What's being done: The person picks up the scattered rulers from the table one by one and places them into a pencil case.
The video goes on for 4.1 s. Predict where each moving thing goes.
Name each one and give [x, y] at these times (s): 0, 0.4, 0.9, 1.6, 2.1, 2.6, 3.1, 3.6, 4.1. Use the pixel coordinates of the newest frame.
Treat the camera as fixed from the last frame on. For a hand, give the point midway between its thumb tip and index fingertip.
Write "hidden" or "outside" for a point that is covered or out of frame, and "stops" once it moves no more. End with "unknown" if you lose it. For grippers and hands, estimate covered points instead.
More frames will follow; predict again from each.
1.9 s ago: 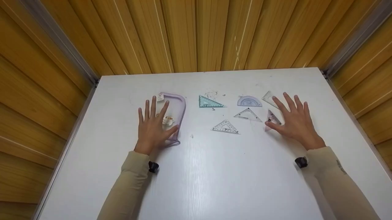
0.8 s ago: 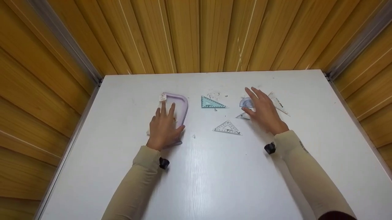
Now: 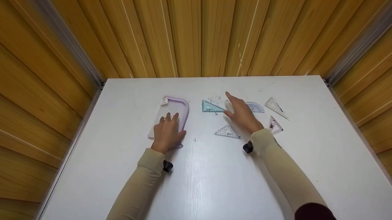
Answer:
teal set square: [210, 108] [210, 108] [210, 108] [210, 108] [210, 107] [213, 105] [216, 102] stops
left hand: [184, 124] [181, 128] [181, 125] [177, 121] [176, 122] stops
right hand: [228, 104] [224, 106] [222, 107] [220, 110] [221, 109] [223, 108] stops

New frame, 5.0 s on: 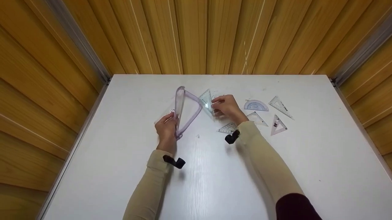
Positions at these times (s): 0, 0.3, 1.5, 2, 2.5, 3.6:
teal set square: [206, 101] [199, 101] [188, 107] [187, 108] stops
right hand: [215, 106] [209, 107] [194, 110] [193, 112] [194, 112] [199, 108]

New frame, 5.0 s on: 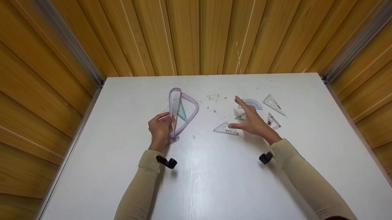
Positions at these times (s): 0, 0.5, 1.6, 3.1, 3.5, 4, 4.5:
clear set square with dense markings: [225, 129] [225, 129] [226, 128] [228, 123] [230, 118] [233, 110] [233, 106]
right hand: [235, 113] [236, 123] [235, 128] [238, 125] [239, 120] [242, 114] [241, 110]

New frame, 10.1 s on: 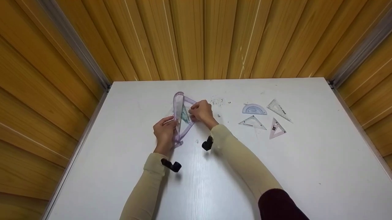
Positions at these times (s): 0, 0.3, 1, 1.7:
right hand: [193, 112] [194, 111] [203, 109] [222, 108]

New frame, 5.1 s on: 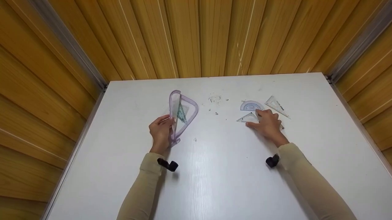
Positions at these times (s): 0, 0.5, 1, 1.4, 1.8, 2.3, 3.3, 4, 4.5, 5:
clear set square with black dots: [250, 119] [250, 118] [251, 117] [251, 117] [250, 117] [250, 117] [252, 113] [253, 109] [253, 106] [251, 103]
right hand: [254, 120] [256, 119] [256, 119] [256, 119] [256, 119] [258, 117] [262, 112] [263, 109] [263, 106] [260, 103]

